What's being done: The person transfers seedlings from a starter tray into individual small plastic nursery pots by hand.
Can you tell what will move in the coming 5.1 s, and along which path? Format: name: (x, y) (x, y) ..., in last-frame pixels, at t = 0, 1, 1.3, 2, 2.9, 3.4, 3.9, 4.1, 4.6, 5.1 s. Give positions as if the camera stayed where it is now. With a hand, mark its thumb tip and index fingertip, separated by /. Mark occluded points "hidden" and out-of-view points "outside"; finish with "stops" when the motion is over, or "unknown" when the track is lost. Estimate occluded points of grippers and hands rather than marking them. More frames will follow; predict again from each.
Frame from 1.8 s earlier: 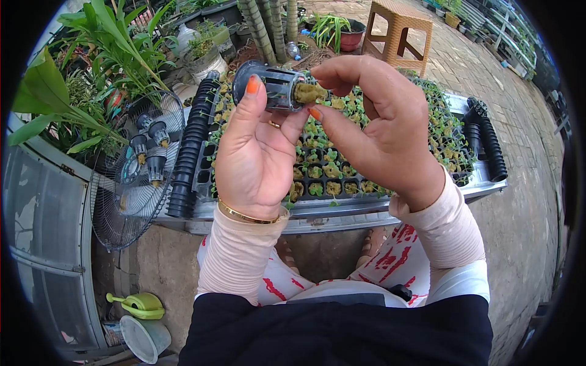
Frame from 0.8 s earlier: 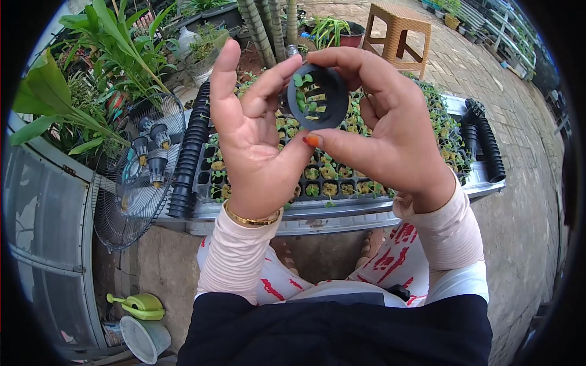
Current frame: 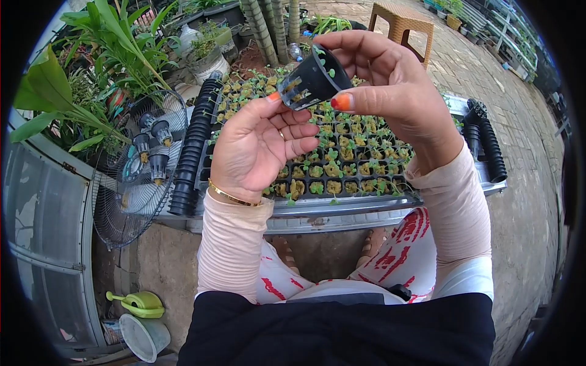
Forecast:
black net pot with seedling: (313, 81) (175, 78) (112, 143) (129, 180) (259, 141) (259, 141) hidden hidden hidden hidden
black slotted net pot: hidden hidden hidden hidden (475, 123) (478, 126) (481, 129) (484, 128) (484, 113) (501, 114)
short stack of black net pots: (472, 137) (472, 137) (472, 137) (472, 137) (472, 137) (470, 141) (473, 136) (477, 132) (478, 121) (464, 120)
left hand: (263, 95)/(294, 100) (175, 92)/(172, 62) (117, 143)/(119, 135) (143, 174)/(126, 160) (438, 185)/(460, 153) (463, 131)/(470, 128) (461, 142)/(483, 126) (464, 139)/(482, 119) (468, 137)/(479, 108) (450, 134)/(467, 116)
right hand: (340, 106)/(319, 42) (169, 77)/(177, 62) (108, 139)/(127, 119) (218, 173)/(209, 165) (505, 162)/(508, 154) (464, 149)/(474, 137) (476, 134)/(480, 124) (483, 134)/(485, 121) (481, 114)/(486, 109) (496, 121)/(496, 107)

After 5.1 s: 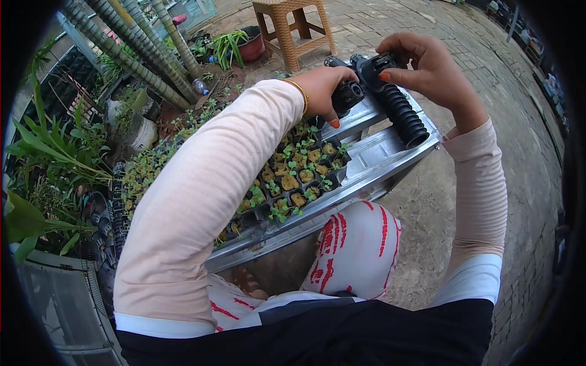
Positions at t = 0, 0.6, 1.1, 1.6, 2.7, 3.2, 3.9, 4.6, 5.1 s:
black slotted net pot: (385, 64) (352, 30) (81, 153) (68, 241) (84, 252) (87, 248) hidden hidden hidden
short stack of black net pots: (346, 95) (354, 129) stops
thin wooden stick: hidden hidden (133, 143) (86, 212) hidden hidden hidden hidden hidden
left hand: (333, 123)/(355, 84) (337, 60)/(328, 31) (67, 166)/(79, 154) (63, 248)/(64, 242) (89, 250)/(80, 238) (92, 245)/(83, 234) (110, 229)/(107, 231) (123, 212)/(118, 209) (100, 222)/(99, 219)
right hand: (385, 77)/(380, 54) (362, 38)/(362, 15) (84, 151)/(96, 135) (70, 209)/(83, 205) (101, 202)/(98, 202) (116, 204)/(116, 202) (119, 193)/(118, 190) (118, 194)/(119, 192) (104, 180)/(105, 182)

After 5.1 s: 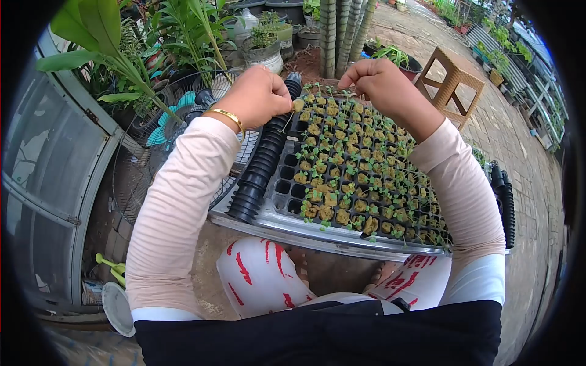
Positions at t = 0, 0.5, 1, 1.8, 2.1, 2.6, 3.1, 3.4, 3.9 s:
black slotted net pot: hidden (367, 136) (411, 128) (417, 140) (419, 140) (439, 149) (449, 151) (463, 163) (452, 161)
seedling in rockwool plug: (298, 105) (408, 119) (484, 169) (464, 176) (463, 173) (463, 170) (467, 172) (472, 176) (463, 178)
thin wooden stick: hidden (397, 93) (499, 146) (478, 144) (476, 143) (477, 140) (481, 145) (479, 151) (469, 150)
left hand: (282, 109)/(277, 105) (402, 107)/(398, 115) (400, 111)/(408, 110) (407, 122)/(415, 123) (409, 121)/(414, 119) (436, 138)/(436, 131) (445, 142)/(442, 131) (461, 160)/(450, 135) (452, 154)/(437, 135)
right hand: (355, 88)/(346, 87) (416, 133)/(409, 121) (480, 175)/(491, 166) (458, 185)/(476, 177) (459, 182)/(475, 175) (457, 180)/(473, 171) (466, 182)/(475, 174) (471, 182)/(474, 176) (466, 187)/(472, 182)

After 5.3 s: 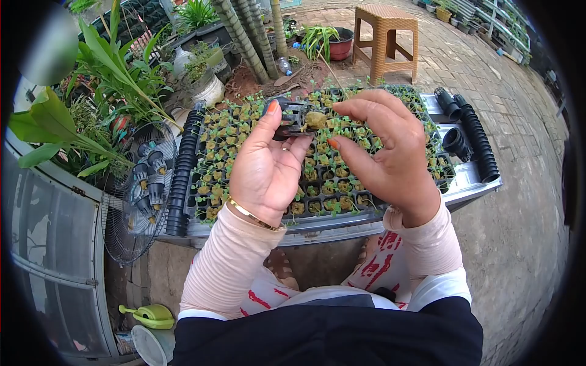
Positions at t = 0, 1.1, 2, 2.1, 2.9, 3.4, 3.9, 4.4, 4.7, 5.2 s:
black slotted net pot: (287, 118) (296, 121) (330, 107) (327, 108) (289, 102) (158, 120) (126, 167) (158, 170) (159, 170) (155, 173)
seedling in rockwool plug: (315, 120) (324, 132) (335, 141) (333, 144) (311, 126) (196, 129) (142, 179) hidden hidden hidden
thin wooden stick: (333, 75) (324, 95) hidden hidden (333, 84) (200, 83) hidden hidden hidden (169, 98)
left hand: (268, 110)/(283, 103) (276, 116)/(276, 103) (306, 114)/(300, 95) (315, 118)/(317, 103) (281, 103)/(300, 101) (166, 113)/(180, 107) (128, 167)/(132, 167) (168, 173)/(158, 166) (171, 174)/(159, 171) (177, 166)/(170, 160)
right hand: (345, 138)/(346, 110) (336, 146)/(341, 130) (344, 126)/(337, 124) (345, 123)/(332, 128) (339, 144)/(339, 118) (231, 154)/(219, 122) (143, 161)/(141, 153) (168, 167)/(174, 162) (167, 165)/(174, 162) (200, 91)/(190, 93)

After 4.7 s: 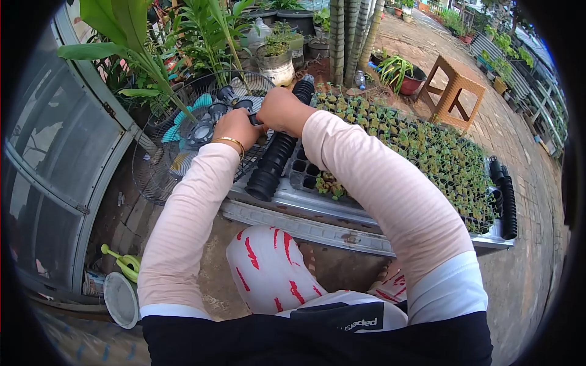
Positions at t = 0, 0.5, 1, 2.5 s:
left hand: (265, 129)/(247, 121) (295, 124)/(284, 116) (301, 116)/(300, 110) (313, 117)/(307, 108)
right hand: (264, 119)/(270, 119) (379, 74)/(366, 68) (355, 88)/(347, 88) (339, 94)/(339, 95)

